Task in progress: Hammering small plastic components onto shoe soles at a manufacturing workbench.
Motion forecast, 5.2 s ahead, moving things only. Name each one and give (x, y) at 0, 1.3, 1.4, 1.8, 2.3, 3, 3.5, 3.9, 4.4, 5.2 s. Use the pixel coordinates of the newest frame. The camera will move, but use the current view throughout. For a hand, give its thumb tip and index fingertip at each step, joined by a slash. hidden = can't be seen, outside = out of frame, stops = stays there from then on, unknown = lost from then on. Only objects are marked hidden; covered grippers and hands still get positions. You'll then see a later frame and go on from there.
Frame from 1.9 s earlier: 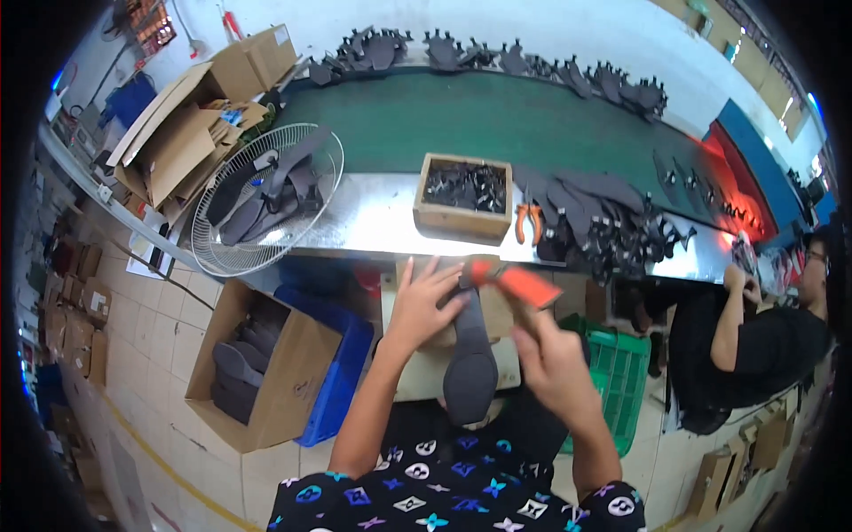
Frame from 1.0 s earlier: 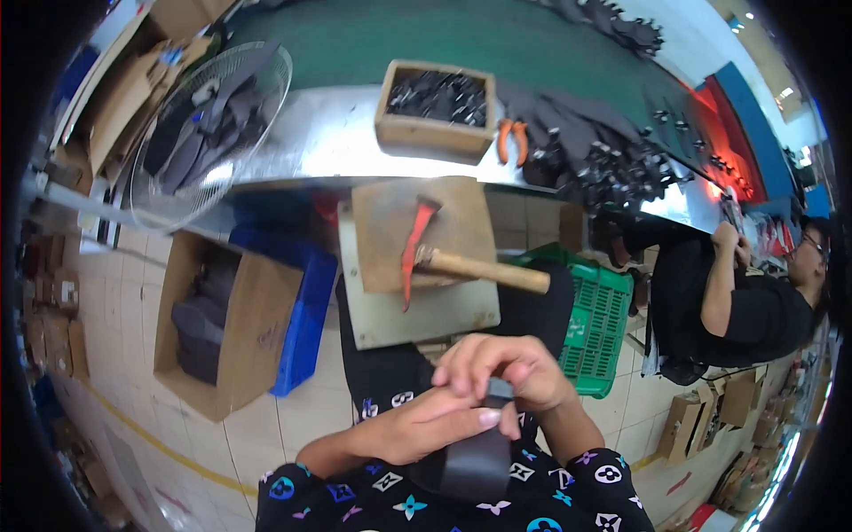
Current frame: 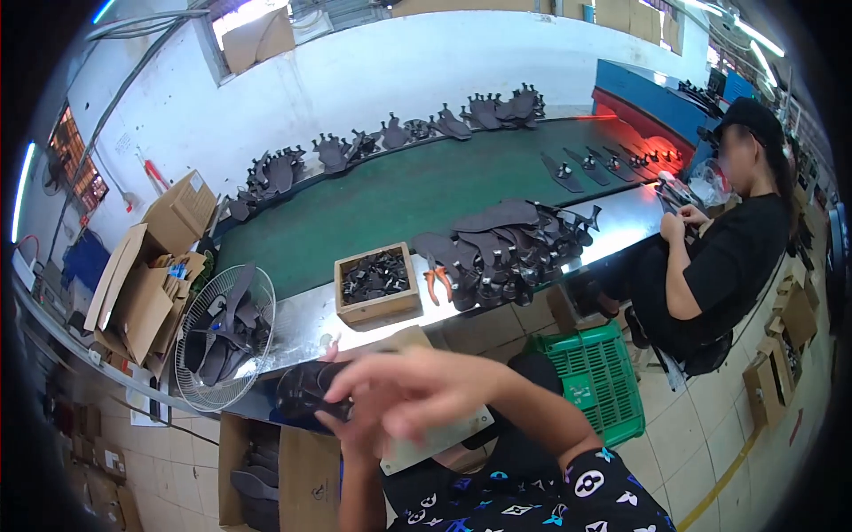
red-headed hammer with wooden handle: hidden (532, 364) (522, 354) (466, 350) (451, 351) (407, 317) (382, 348) (377, 365) (417, 339) (393, 333)
dark grey heeled shoe sole: (317, 391) (400, 405) (400, 405) (400, 405) (400, 405) (406, 398) (425, 414) stops
small black plastic heel tip: hidden (431, 301) (446, 351) (433, 381) (423, 388) (400, 352) (398, 354) stops
left hand: (374, 377)/(342, 350) (427, 319)/(429, 300) (436, 363)/(445, 356) (419, 396)/(404, 377) (397, 375)/(387, 350) (387, 349)/(378, 339) (398, 365)/(386, 354) (397, 367)/(386, 356) (398, 367)/(396, 355) (403, 370)/(389, 355)
right hand: (389, 392)/(351, 367) (505, 387)/(500, 378) (488, 380)/(482, 369) (443, 388)/(438, 381) (433, 387)/(426, 379) (407, 354)/(404, 351) (401, 359)/(393, 346) (406, 369)/(392, 356) (414, 366)/(417, 348) (397, 354)/(396, 346)

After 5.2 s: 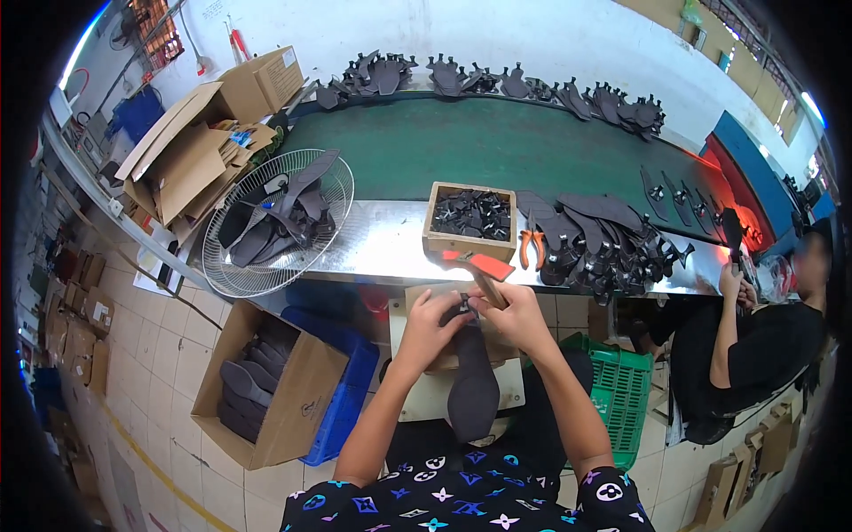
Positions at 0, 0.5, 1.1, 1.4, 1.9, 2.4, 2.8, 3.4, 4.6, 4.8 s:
red-headed hammer with wooden handle: (485, 279) (471, 302) (465, 301) (516, 282) (494, 322) (494, 317) (528, 321) (477, 350) stops
dark grey heeled shoe sole: (473, 376) (473, 376) (473, 376) (473, 376) (473, 380) (475, 378) (482, 379) (484, 480) (501, 521) (504, 515)
small black plastic heel tip: (465, 302) (465, 303) (466, 304) (466, 304) (465, 309) (464, 314) (463, 318) (499, 423) (534, 468) (530, 461)
left hand: (468, 320)/(459, 298) (463, 316)/(464, 300) (462, 313)/(460, 300) (467, 315)/(470, 301) (466, 318)/(464, 297) (472, 331)/(440, 276) (460, 337)/(459, 312) (499, 439)/(511, 457) (527, 481)/(531, 511) (525, 473)/(534, 501)
right hand: (475, 302)/(476, 293) (480, 317)/(477, 303) (481, 316)/(482, 305) (504, 323)/(509, 297) (496, 355)/(505, 307) (508, 348)/(511, 310) (522, 342)/(528, 295) (508, 416)/(482, 415) (551, 476)/(517, 467) (553, 457)/(515, 464)

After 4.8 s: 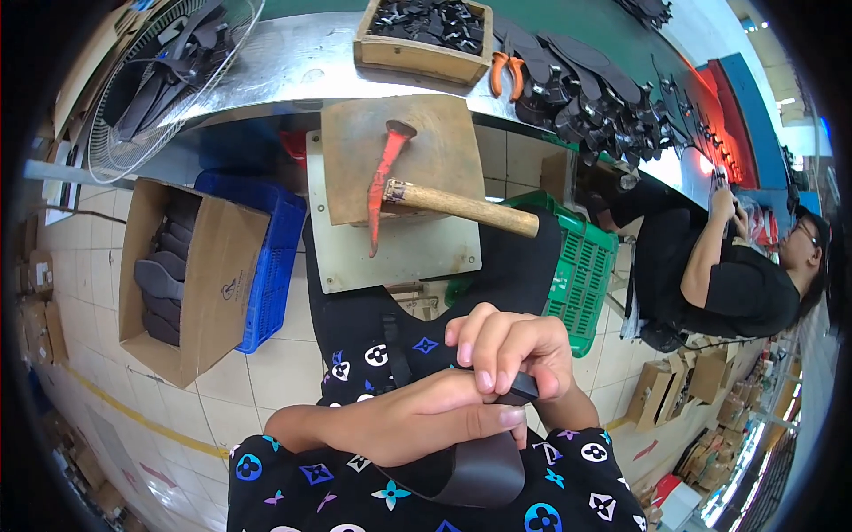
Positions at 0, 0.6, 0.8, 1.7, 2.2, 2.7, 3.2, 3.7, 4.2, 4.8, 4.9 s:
red-headed hammer with wooden handle: (426, 198) (426, 198) (426, 198) (482, 173) (753, 134) (591, 128) (419, 187) stops
dark grey heeled shoe sole: (482, 462) (492, 464) (491, 416) (424, 224) (429, 210) (439, 241) (461, 449) (491, 497) (508, 487) (608, 308) (606, 294)
small black plastic heel tip: (520, 388) (523, 393) (506, 332) hidden hidden (422, 166) (479, 362) (538, 432) (546, 418) (664, 291) (668, 275)
left hand: (516, 410)/(520, 439) (518, 423)/(521, 440) (510, 366)/(517, 377) (402, 145)/(392, 121) (401, 166)/(389, 115) (412, 195)/(411, 175) (457, 410)/(477, 392) (497, 465)/(507, 448) (508, 449)/(515, 431) (598, 298)/(604, 217) (586, 299)/(590, 223)
right hand: (564, 395)/(498, 391) (566, 408)/(492, 385) (590, 364)/(491, 272) (501, 247)/(508, 219) (613, 257)/(602, 247) (551, 195)/(552, 179) (480, 281)/(457, 250) (551, 459)/(517, 419) (577, 447)/(531, 418) (615, 314)/(620, 296) (622, 296)/(624, 283)

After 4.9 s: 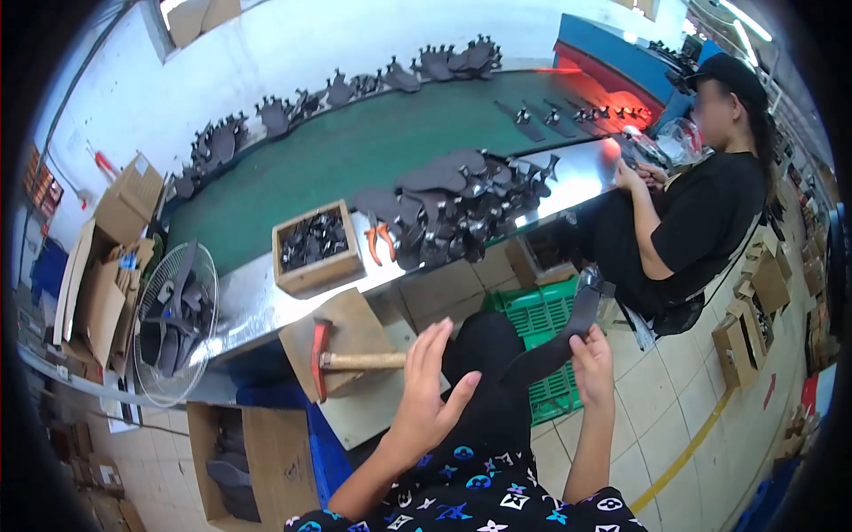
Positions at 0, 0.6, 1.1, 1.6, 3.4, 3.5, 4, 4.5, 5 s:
red-headed hammer with wooden handle: (351, 360) (351, 360) (350, 360) (529, 358) (407, 293) (399, 278) (356, 268) (337, 317) (328, 339)
dark grey heeled shoe sole: hidden hidden (312, 406) (345, 357) (319, 355) (330, 354) (370, 367) (384, 382) (383, 382)
small black plastic heel tip: hidden hidden hidden hidden (356, 355) (358, 334) (336, 301) (338, 308) (340, 315)
left hand: (479, 379)/(450, 327) (405, 374)/(388, 335) (301, 397)/(281, 378) (327, 304)/(302, 273) (354, 358)/(330, 335) (340, 324)/(315, 303) (343, 311)/(333, 302) (351, 327)/(336, 315) (344, 329)/(334, 312)
right hand: (573, 338)/(573, 324) (444, 168)/(453, 165) (367, 354)/(364, 311) (503, 395)/(507, 395) (370, 361)/(368, 351) (366, 340)/(366, 330) (346, 303)/(345, 294) (352, 323)/(340, 308) (359, 334)/(343, 321)

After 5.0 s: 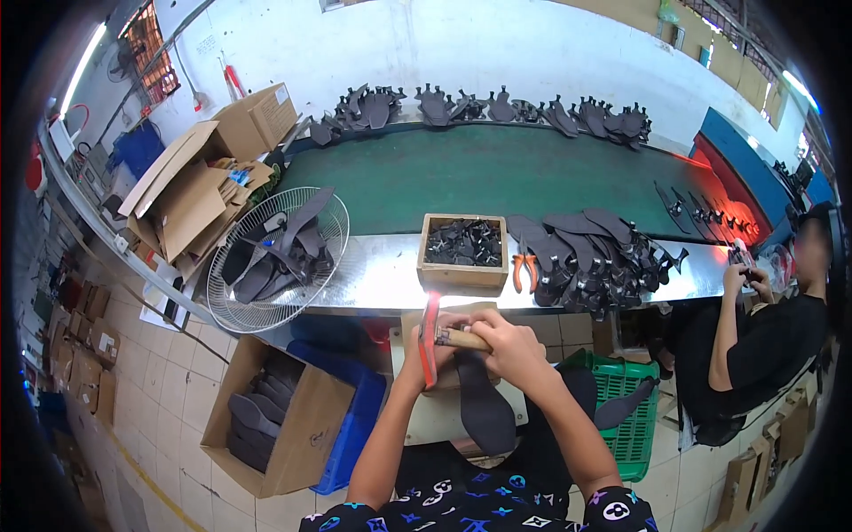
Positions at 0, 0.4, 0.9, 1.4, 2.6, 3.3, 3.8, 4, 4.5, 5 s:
red-headed hammer with wooden handle: (449, 338) (504, 316) (490, 338) (479, 334) (486, 364) stops
dark grey heeled shoe sole: (481, 395) (479, 391) (481, 391) (479, 386) (480, 483) (629, 420) (696, 408) stops
dark grey heeled shoe sole: hidden hidden hidden hidden hidden hidden hidden (615, 223) (614, 219) (605, 138)
small black plastic heel tip: (467, 320) (466, 326) hidden hidden (519, 470) (661, 374) hidden hidden hidden hidden
left hand: (464, 334)/(460, 315) (466, 336)/(468, 322) (469, 336)/(468, 322) (471, 343)/(436, 289) (509, 493)/(526, 504) (574, 454)/(562, 386) (549, 428)/(552, 391) (559, 406)/(565, 379) (441, 457)/(461, 440) (568, 244)/(560, 157)
right hand: (483, 344)/(474, 328) (502, 353)/(507, 322) (498, 375)/(502, 337) (498, 374)/(498, 344) (534, 469)/(499, 465) (628, 417)/(639, 398) (634, 331)/(641, 326) (626, 236)/(640, 241) (639, 229)/(648, 235) (613, 122)/(608, 149)

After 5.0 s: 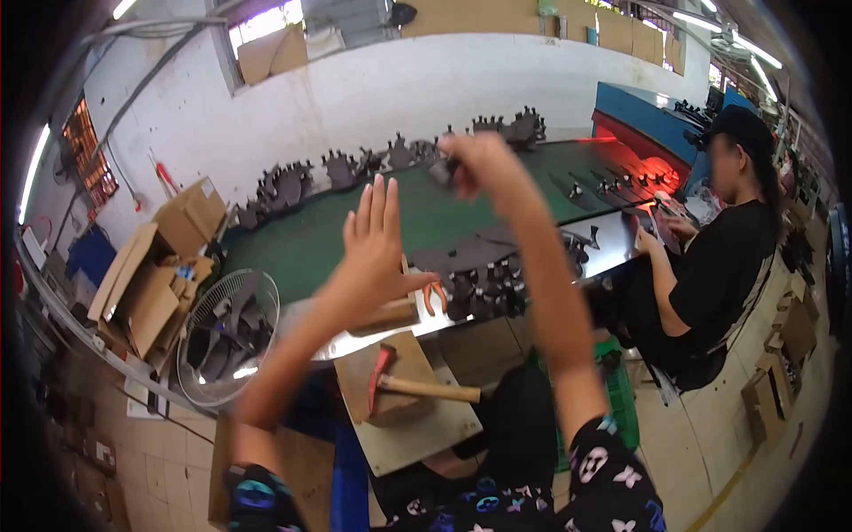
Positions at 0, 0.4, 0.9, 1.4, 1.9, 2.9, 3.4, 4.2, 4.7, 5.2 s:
red-headed hammer with wooden handle: (406, 387) (406, 387) (406, 387) (406, 387) (406, 387) (406, 387) (506, 390) (548, 394) (485, 369) (458, 367)
dark grey heeled shoe sole: (591, 374) (591, 374) (592, 383) (583, 395) stops
dark grey heeled shoe sole: (443, 168) (223, 334) hidden hidden hidden hidden hidden hidden hidden hidden
dark grey heeled shoe sole: hidden hidden hidden hidden hidden (344, 412) (375, 403) (372, 386) stops
small black plastic heel tip: hidden hidden hidden hidden hidden hidden hidden (394, 291) (437, 403) (416, 409)
left hand: (433, 269)/(397, 202) (224, 334)/(209, 330) (288, 413)/(278, 407) (367, 462)/(362, 456) (342, 453)/(323, 440) (414, 409)/(370, 384) (380, 389)/(342, 372) (385, 292)/(387, 286) (423, 408)/(423, 395) (407, 414)/(419, 408)
right hand: (445, 151)/(450, 175) (525, 297)/(520, 292) (566, 409)/(576, 405) (561, 443)/(583, 425) (532, 253)/(545, 245) (446, 407)/(421, 405) (519, 412)/(516, 403) (515, 406)/(509, 404) (438, 412)/(434, 393) (422, 416)/(418, 399)

